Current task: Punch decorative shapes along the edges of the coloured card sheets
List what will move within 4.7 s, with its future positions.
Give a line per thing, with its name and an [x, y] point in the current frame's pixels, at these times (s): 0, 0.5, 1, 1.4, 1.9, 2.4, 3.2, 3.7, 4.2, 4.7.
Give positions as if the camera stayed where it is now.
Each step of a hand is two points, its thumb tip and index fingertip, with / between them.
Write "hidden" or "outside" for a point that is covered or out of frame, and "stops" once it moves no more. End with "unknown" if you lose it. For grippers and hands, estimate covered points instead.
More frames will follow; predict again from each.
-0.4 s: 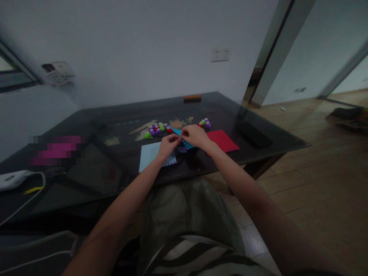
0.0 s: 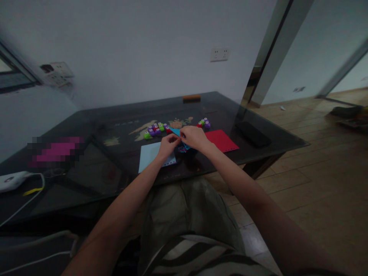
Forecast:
bright blue card sheet: [180, 135] [180, 133] [181, 134] [186, 137] [187, 136] [186, 136] [188, 130] [187, 130] [190, 129] [193, 127]
left hand: [182, 139]/[180, 141] [181, 140]/[180, 141] [182, 140]/[180, 142] [182, 139]/[180, 141] [181, 138]/[179, 139] [181, 138]/[179, 139] [185, 141]/[183, 136] [176, 133]/[176, 132] [180, 137]/[179, 134] [181, 137]/[181, 138]
right hand: [182, 135]/[182, 136] [181, 137]/[182, 138] [183, 137]/[183, 137] [187, 134]/[187, 136] [184, 152]/[183, 152] [186, 148]/[189, 151] [195, 136]/[196, 127] [200, 136]/[197, 127] [205, 131]/[208, 124] [209, 129]/[209, 125]

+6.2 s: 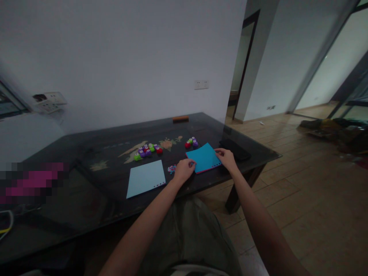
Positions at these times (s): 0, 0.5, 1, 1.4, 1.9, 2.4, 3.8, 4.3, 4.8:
left hand: [193, 165]/[196, 165] [194, 165]/[197, 165] [194, 164]/[196, 162] [202, 173]/[203, 159] [200, 172]/[203, 161] [199, 172]/[203, 161] [130, 163]/[133, 162] [138, 167]/[139, 164] [143, 173]/[141, 164]
right hand: [217, 154]/[214, 151] [217, 154]/[214, 152] [217, 155]/[214, 152] [216, 155]/[213, 152] [216, 155]/[213, 152] [216, 154]/[213, 152] [166, 170]/[164, 165] [162, 157]/[160, 156] [157, 170]/[159, 160]

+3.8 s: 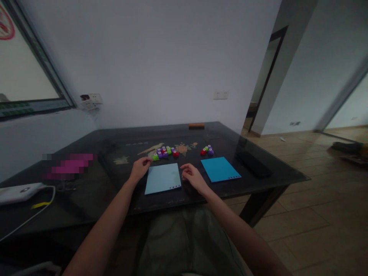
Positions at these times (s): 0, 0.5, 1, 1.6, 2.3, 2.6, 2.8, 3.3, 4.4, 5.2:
pale blue card sheet: [163, 178] [163, 178] [163, 178] [163, 176] [162, 171] [159, 163] [160, 159] [160, 154] [137, 146] [138, 146]
left hand: [150, 162]/[152, 161] [156, 167]/[157, 164] [160, 173]/[158, 164] [159, 172]/[159, 164] [152, 160]/[151, 158] [146, 155]/[143, 154] [149, 157]/[149, 156] [157, 163]/[154, 165] [142, 155]/[142, 156] [142, 155]/[143, 156]
right hand: [183, 174]/[181, 169] [180, 161]/[177, 159] [173, 172]/[175, 163] [173, 173]/[175, 162] [173, 165]/[174, 158] [173, 164]/[175, 165] [174, 162]/[176, 164] [177, 155]/[177, 158] [170, 155]/[169, 155] [160, 159]/[160, 153]

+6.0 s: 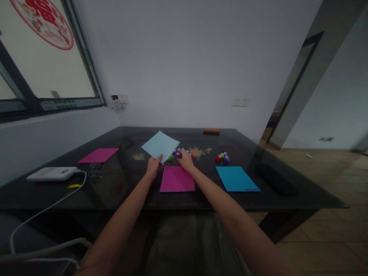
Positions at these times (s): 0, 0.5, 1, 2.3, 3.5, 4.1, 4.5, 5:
pale blue card sheet: [160, 146] [180, 147] [187, 150] [192, 152] [191, 151] [193, 152] [194, 155] [195, 154]
small purple craft punch: [179, 155] [205, 164] [205, 167] [207, 166] stops
left hand: [163, 155]/[162, 158] [182, 157]/[178, 159] [189, 162]/[186, 169] [192, 165]/[189, 173] [192, 165]/[189, 171] [193, 166]/[190, 173] [193, 168]/[191, 171] [193, 168]/[191, 170]
right hand: [178, 159]/[177, 153] [201, 168]/[201, 162] [204, 166]/[202, 164] [205, 168]/[206, 164] stops

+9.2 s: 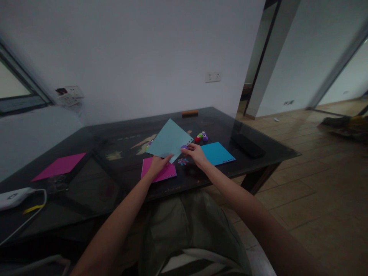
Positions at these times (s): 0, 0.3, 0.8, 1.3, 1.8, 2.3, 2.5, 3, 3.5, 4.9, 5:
pale blue card sheet: [170, 140] [170, 140] [170, 140] [170, 140] [170, 140] [171, 141] [170, 140] [168, 140] [163, 138] stops
left hand: [171, 155]/[168, 160] [171, 155]/[169, 161] [171, 155]/[169, 159] [171, 155]/[169, 160] [171, 156]/[169, 162] [171, 156]/[170, 159] [172, 156]/[170, 159] [170, 154]/[169, 156] [168, 151]/[166, 153] stops
right hand: [181, 150]/[182, 147] [181, 150]/[182, 146] [181, 150]/[182, 147] [181, 150]/[182, 147] [181, 150]/[183, 147] [181, 150]/[183, 147] [181, 150]/[183, 147] [180, 152]/[180, 149] [185, 143]/[181, 148] [182, 149]/[182, 147] [181, 150]/[181, 146]

